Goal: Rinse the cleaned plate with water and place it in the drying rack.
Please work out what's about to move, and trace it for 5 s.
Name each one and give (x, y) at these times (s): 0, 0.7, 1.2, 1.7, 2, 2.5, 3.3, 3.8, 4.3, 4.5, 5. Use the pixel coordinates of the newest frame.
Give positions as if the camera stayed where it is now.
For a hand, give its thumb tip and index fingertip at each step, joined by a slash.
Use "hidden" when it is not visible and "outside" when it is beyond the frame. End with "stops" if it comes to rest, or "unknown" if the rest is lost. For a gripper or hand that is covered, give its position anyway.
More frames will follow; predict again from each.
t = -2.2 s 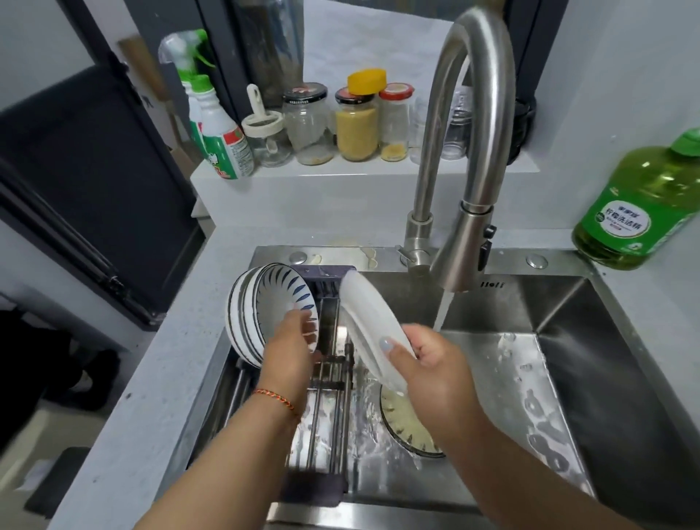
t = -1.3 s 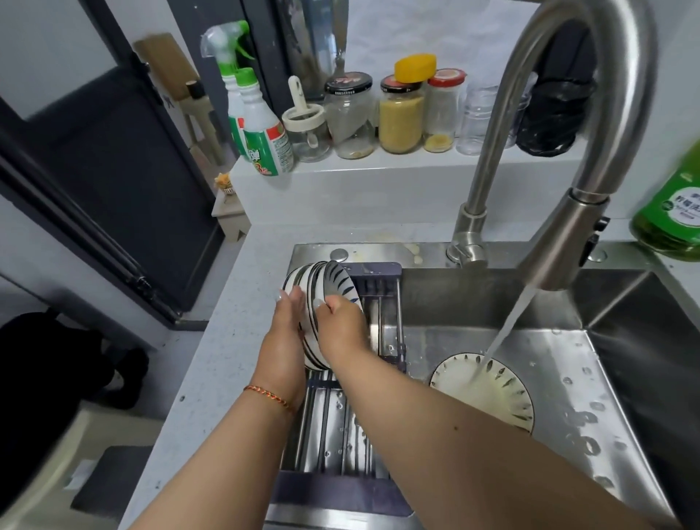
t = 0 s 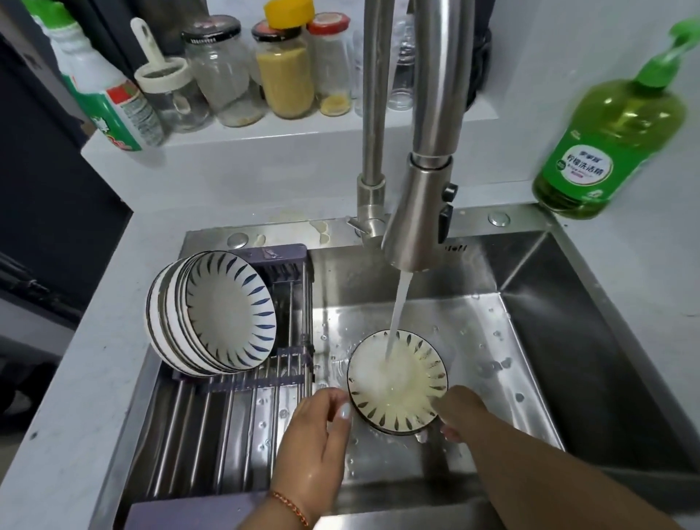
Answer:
white plate with blue leaf rim: (397, 380) (403, 376) (412, 381) (422, 365) (402, 356) (415, 360) (412, 373) (435, 384) (431, 358) (443, 345) (455, 318)
left hand: (345, 408)/(354, 408) (352, 409)/(354, 417) (341, 393)/(349, 392) (344, 341)/(360, 331) (336, 340)/(350, 325) (345, 341)/(364, 327) (344, 344)/(359, 327) (358, 347)/(381, 337) (347, 318)/(366, 322) (362, 307)/(383, 317) (431, 323)/(407, 287)
right hand: (440, 401)/(441, 410) (439, 386)/(438, 392) (454, 399)/(441, 394) (459, 366)/(475, 383) (433, 388)/(436, 388) (386, 423)/(356, 381) (435, 450)/(400, 412) (396, 342)/(393, 308) (447, 400)/(419, 383) (435, 390)/(417, 367) (426, 346)/(417, 356)

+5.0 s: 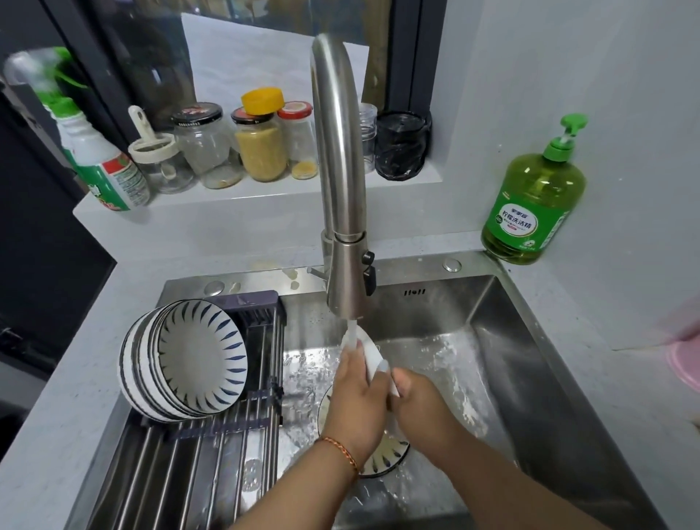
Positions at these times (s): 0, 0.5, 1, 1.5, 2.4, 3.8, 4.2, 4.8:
white plate with blue leaf rim: (372, 358) (373, 386) (365, 364) (339, 367) (294, 376) (364, 394) (366, 394) (355, 386)
left hand: (381, 363)/(363, 330) (345, 344)/(349, 337) (331, 358)/(336, 361) (332, 359)/(334, 355) (283, 370)/(282, 364) (313, 350)/(353, 366) (309, 355)/(339, 362) (302, 352)/(337, 352)
right hand: (378, 384)/(371, 394) (387, 398)/(374, 386) (408, 362)/(393, 348) (365, 362)/(370, 345) (317, 320)/(325, 343) (344, 445)/(334, 416) (324, 395)/(308, 375) (376, 468)/(362, 425)

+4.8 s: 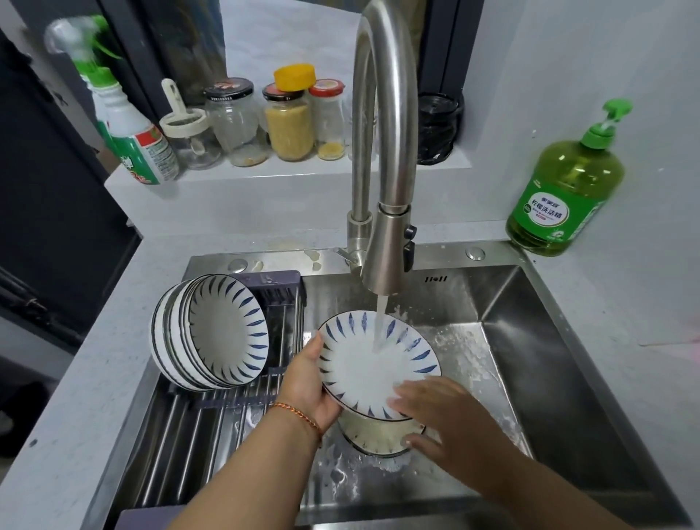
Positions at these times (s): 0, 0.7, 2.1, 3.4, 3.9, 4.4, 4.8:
white plate with blue leaf rim: (378, 365) (385, 376) (374, 335) (330, 369) (254, 316) (222, 326) (230, 317)
left hand: (327, 329)/(360, 332) (311, 372)/(319, 368) (333, 326)/(339, 314) (300, 432)/(286, 391) (283, 426)/(289, 400) (184, 343)/(185, 318) (169, 343)/(185, 314)
right hand: (400, 444)/(386, 402) (403, 404)/(408, 404) (393, 406)/(382, 386) (329, 364)/(328, 376) (246, 303)/(267, 318) (204, 304)/(221, 329) (190, 308)/(184, 329)

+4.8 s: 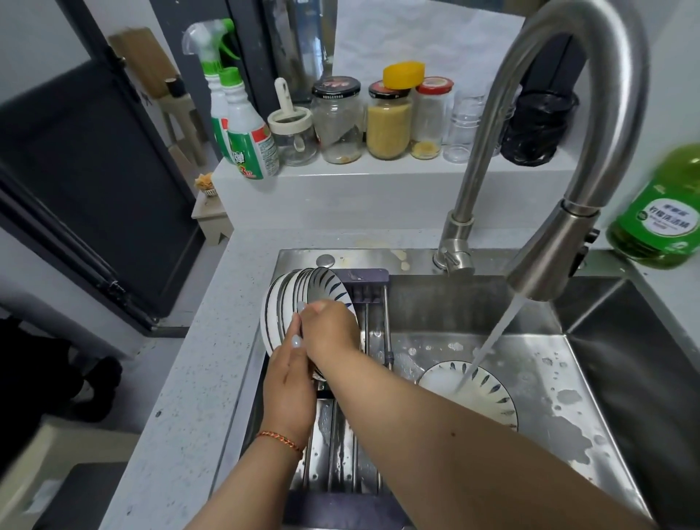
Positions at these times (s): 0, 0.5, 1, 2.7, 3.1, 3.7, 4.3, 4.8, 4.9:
white plate with blue leaf rim: (470, 398) (470, 398) (470, 398) (493, 402) (511, 390) (533, 385) (559, 388) (523, 390) (526, 394)
left hand: (297, 333)/(303, 305) (405, 400)/(402, 383) (452, 471)/(443, 453) (452, 464)/(442, 452) (446, 453)/(443, 450) (456, 378)/(475, 376) (472, 362)/(488, 367) (452, 366)/(466, 359) (452, 364)/(466, 361)
right hand: (303, 300)/(295, 320) (411, 391)/(417, 418) (528, 425)/(531, 429) (511, 423)/(509, 427) (527, 431)/(518, 427) (554, 412)/(569, 419) (492, 400)/(461, 361) (546, 407)/(509, 350) (557, 425)/(513, 371)

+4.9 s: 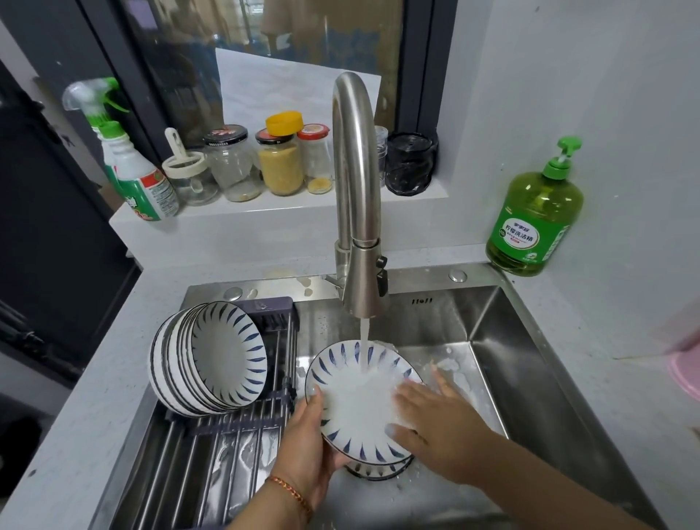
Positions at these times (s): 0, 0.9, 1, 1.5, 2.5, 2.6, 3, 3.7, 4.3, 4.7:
white plate with blue leaf rim: (366, 402) (397, 367) (396, 367) (380, 386) (349, 373) (346, 371) (355, 370) (360, 388) (351, 372) (341, 375)
left hand: (323, 382)/(343, 377) (386, 361)/(397, 357) (403, 364)/(400, 357) (351, 339)/(368, 345) (341, 361)/(346, 354) (337, 360)/(340, 351) (332, 365)/(337, 362) (321, 345)/(349, 354) (306, 341)/(324, 334) (297, 348)/(311, 336)
right hand: (395, 427)/(386, 382) (407, 388)/(400, 392) (396, 385)/(394, 395) (378, 390)/(372, 386) (399, 370)/(376, 359) (396, 361)/(370, 353) (388, 352)/(362, 347) (348, 457)/(326, 420) (303, 368)/(300, 335) (325, 371)/(334, 328)

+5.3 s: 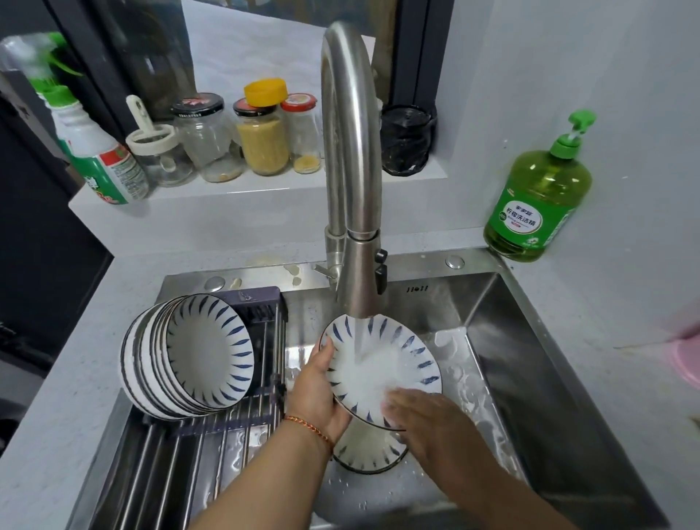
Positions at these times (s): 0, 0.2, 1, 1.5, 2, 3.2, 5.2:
white plate with blue leaf rim: (381, 372) (393, 362) (354, 363) (377, 389) (355, 422) (204, 347) (216, 349)
left hand: (334, 335)/(354, 331) (353, 325)/(383, 327) (307, 368)/(323, 361) (303, 435)/(300, 397) (279, 438)/(273, 404) (120, 362)/(164, 328) (308, 460)/(304, 450)
right hand: (393, 436)/(380, 404) (397, 404)/(384, 395) (374, 351)/(363, 347) (401, 372)/(388, 367) (357, 411)/(355, 425) (184, 348)/(195, 370) (414, 440)/(413, 440)

